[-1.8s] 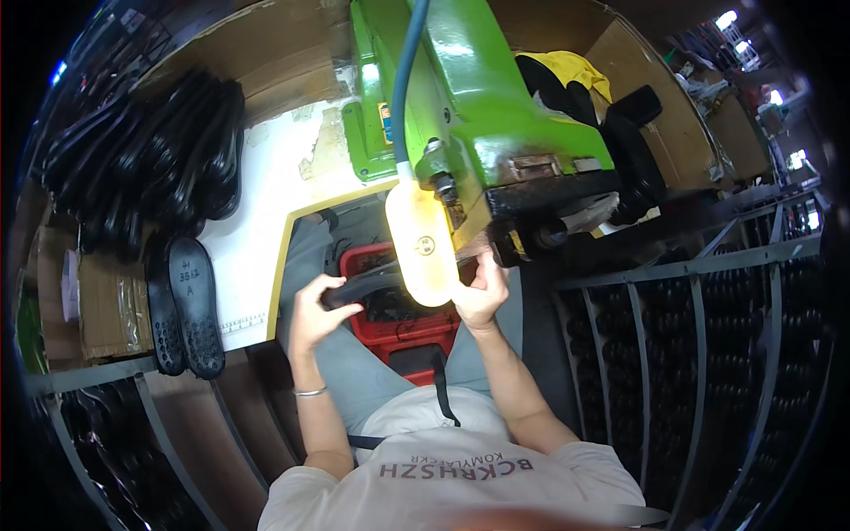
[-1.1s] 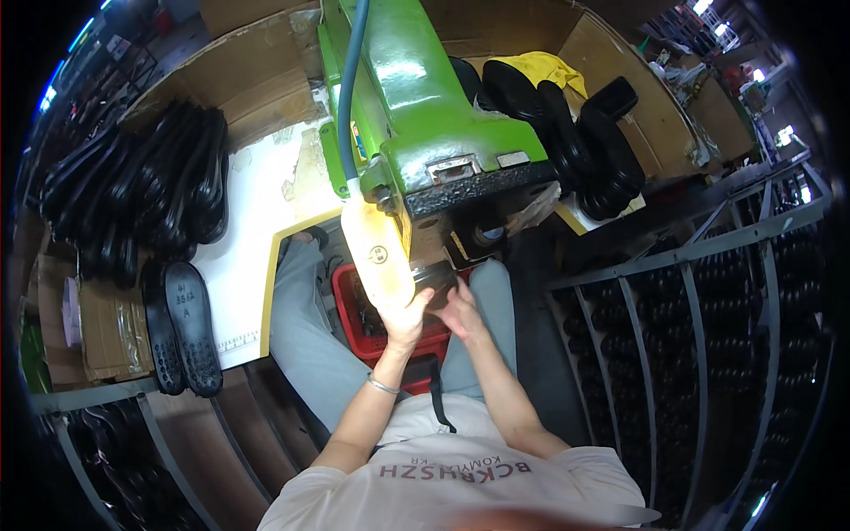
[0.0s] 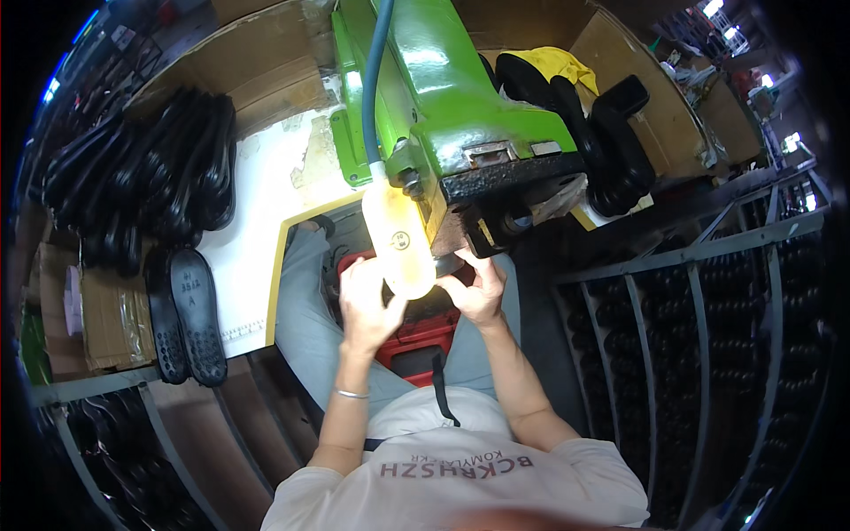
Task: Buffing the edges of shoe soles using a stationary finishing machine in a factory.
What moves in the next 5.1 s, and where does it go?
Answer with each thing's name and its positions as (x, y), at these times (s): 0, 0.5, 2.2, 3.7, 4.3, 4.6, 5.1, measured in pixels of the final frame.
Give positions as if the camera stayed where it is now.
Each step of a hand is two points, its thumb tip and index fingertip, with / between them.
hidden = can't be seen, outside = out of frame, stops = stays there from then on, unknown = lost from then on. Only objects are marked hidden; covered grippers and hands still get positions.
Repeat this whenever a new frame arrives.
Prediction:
black shoe sole: (438, 267) (458, 265) (584, 119) (574, 112) stops
black shoe sole: (198, 315) (198, 315) (203, 302) (456, 272) (417, 266) (386, 270) (411, 261)
left hand: (400, 287)/(385, 270) (438, 282)/(414, 261) (227, 367)/(210, 342) (398, 310)/(385, 280) (341, 312)/(331, 288) (322, 310)/(311, 290) (409, 272)/(396, 256)
right hand: (430, 276)/(454, 248) (487, 260)/(500, 246) (585, 150)/(594, 149) (510, 261)/(538, 220) (454, 258)/(487, 214) (411, 274)/(448, 236) (423, 260)/(440, 228)

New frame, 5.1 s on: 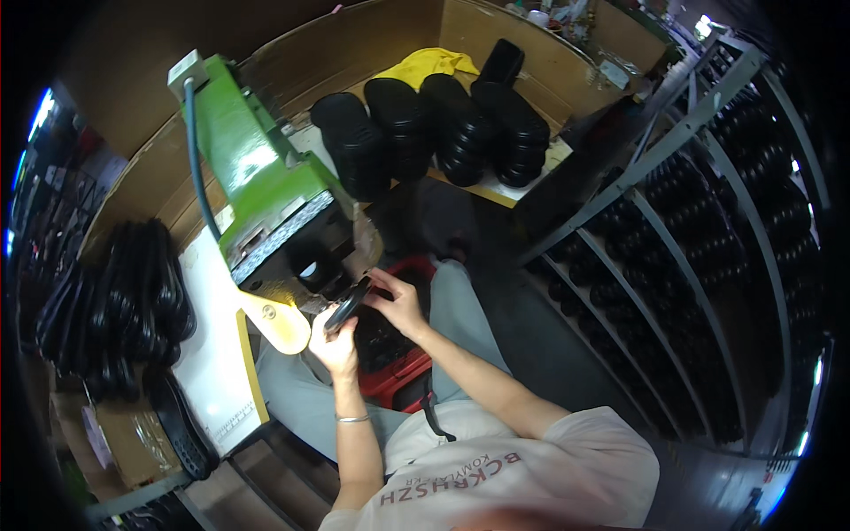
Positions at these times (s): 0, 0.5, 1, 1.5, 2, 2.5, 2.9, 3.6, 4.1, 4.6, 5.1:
black shoe sole: (348, 305) (401, 282) (352, 317) (332, 325) (383, 282) (331, 330) (375, 297) (369, 303) (334, 347) (325, 362) hidden
left hand: (356, 315)/(340, 305) (373, 308)/(351, 296) (308, 359)/(290, 358) (316, 358)/(299, 355) (347, 312)/(324, 315) (316, 361)/(300, 363) (375, 313)/(351, 296) (322, 349)/(299, 332) (317, 408)/(289, 388) (326, 413)/(293, 402) (280, 282)/(271, 272)
right hand: (367, 299)/(373, 265) (438, 257)/(453, 233) (404, 288)/(424, 241) (379, 306)/(389, 273) (441, 254)/(465, 213) (369, 311)/(373, 276) (381, 304)/(381, 276) (410, 278)/(432, 255) (387, 315)/(392, 284) (377, 336)/(380, 337) (514, 252)/(513, 252)

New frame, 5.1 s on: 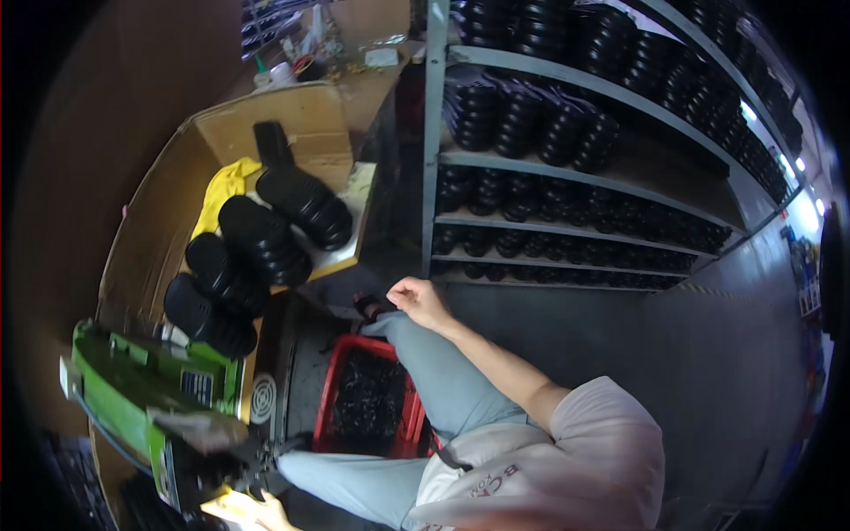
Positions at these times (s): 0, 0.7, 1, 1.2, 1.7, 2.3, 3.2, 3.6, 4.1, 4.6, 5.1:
black shoe sole: (252, 228) (256, 210) (310, 236) (372, 290) (682, 204) (658, 137) hidden hidden hidden hidden hidden
double stack of black soles: (286, 223) (293, 210) (343, 234) (407, 284) (691, 228) (660, 166) (653, 159) stops
double stack of black soles: (216, 293) (216, 293) (216, 293) (216, 293) (216, 293) (216, 293) (216, 293) (216, 293) (226, 277) (561, 276) (718, 212)
left hand: (249, 448)/(237, 446) (253, 234)/(275, 231) (301, 277)/(307, 271) (365, 331)/(363, 304) (650, 218)/(616, 200) (635, 127)/(638, 147) (345, 310)/(343, 306) (235, 358)/(232, 345) (202, 299)/(214, 292) (455, 308)/(472, 289) (706, 185)/(681, 179)
right hand: (393, 293)/(394, 293) (325, 160)/(314, 183) (366, 191)/(349, 208) (456, 250)/(434, 240) (715, 247)/(699, 229) (678, 158)/(660, 149) (602, 174)/(629, 177) (338, 222)/(341, 200) (246, 218)/(243, 231) (617, 290)/(616, 255) (748, 219)/(736, 212)

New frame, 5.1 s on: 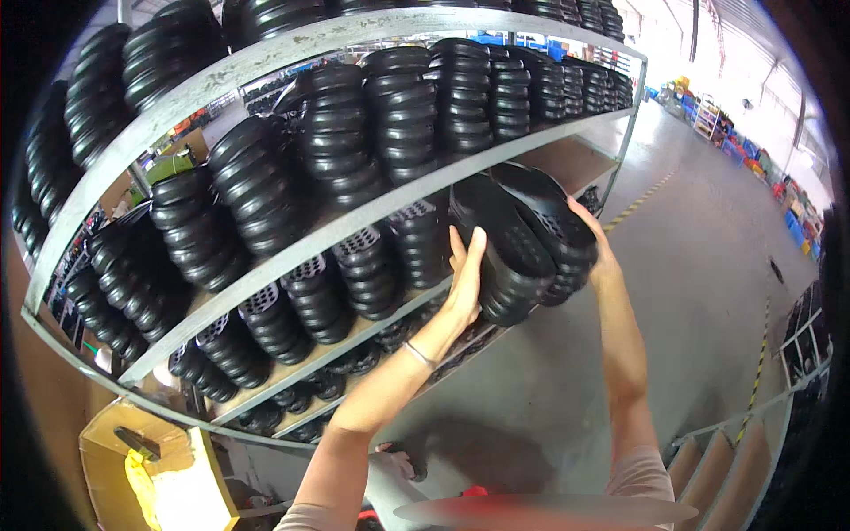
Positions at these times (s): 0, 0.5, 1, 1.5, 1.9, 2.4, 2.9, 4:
double stack of black soles: (522, 240) (492, 208) (476, 211) hidden hidden hidden hidden hidden
left hand: (476, 232)/(455, 230) (450, 196)/(431, 201) (405, 503)/(392, 515) unknown
right hand: (576, 200)/(553, 203) (510, 165)/(488, 172) (512, 225)/(514, 220) (362, 483)/(355, 479) (317, 513)/(309, 511) unknown

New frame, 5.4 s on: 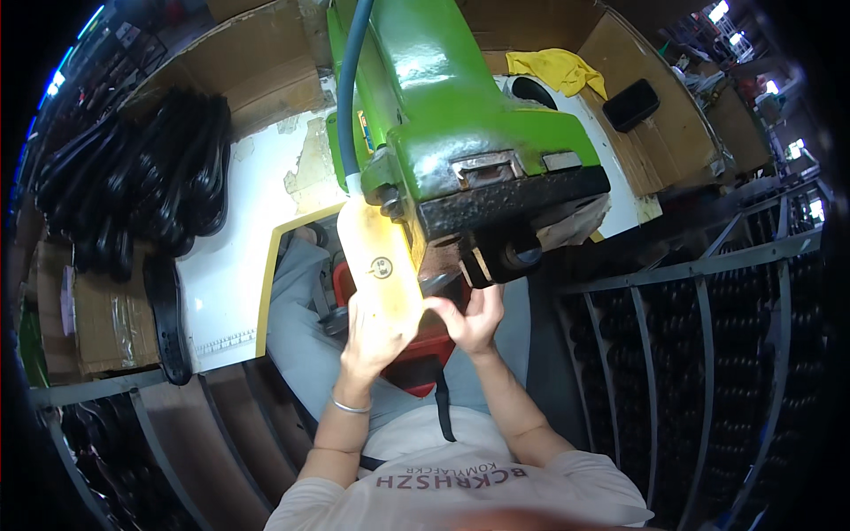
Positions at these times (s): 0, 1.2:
left hand: (429, 300)/(414, 293) (434, 287)/(416, 273)
right hand: (431, 299)/(470, 254) (448, 276)/(452, 252)

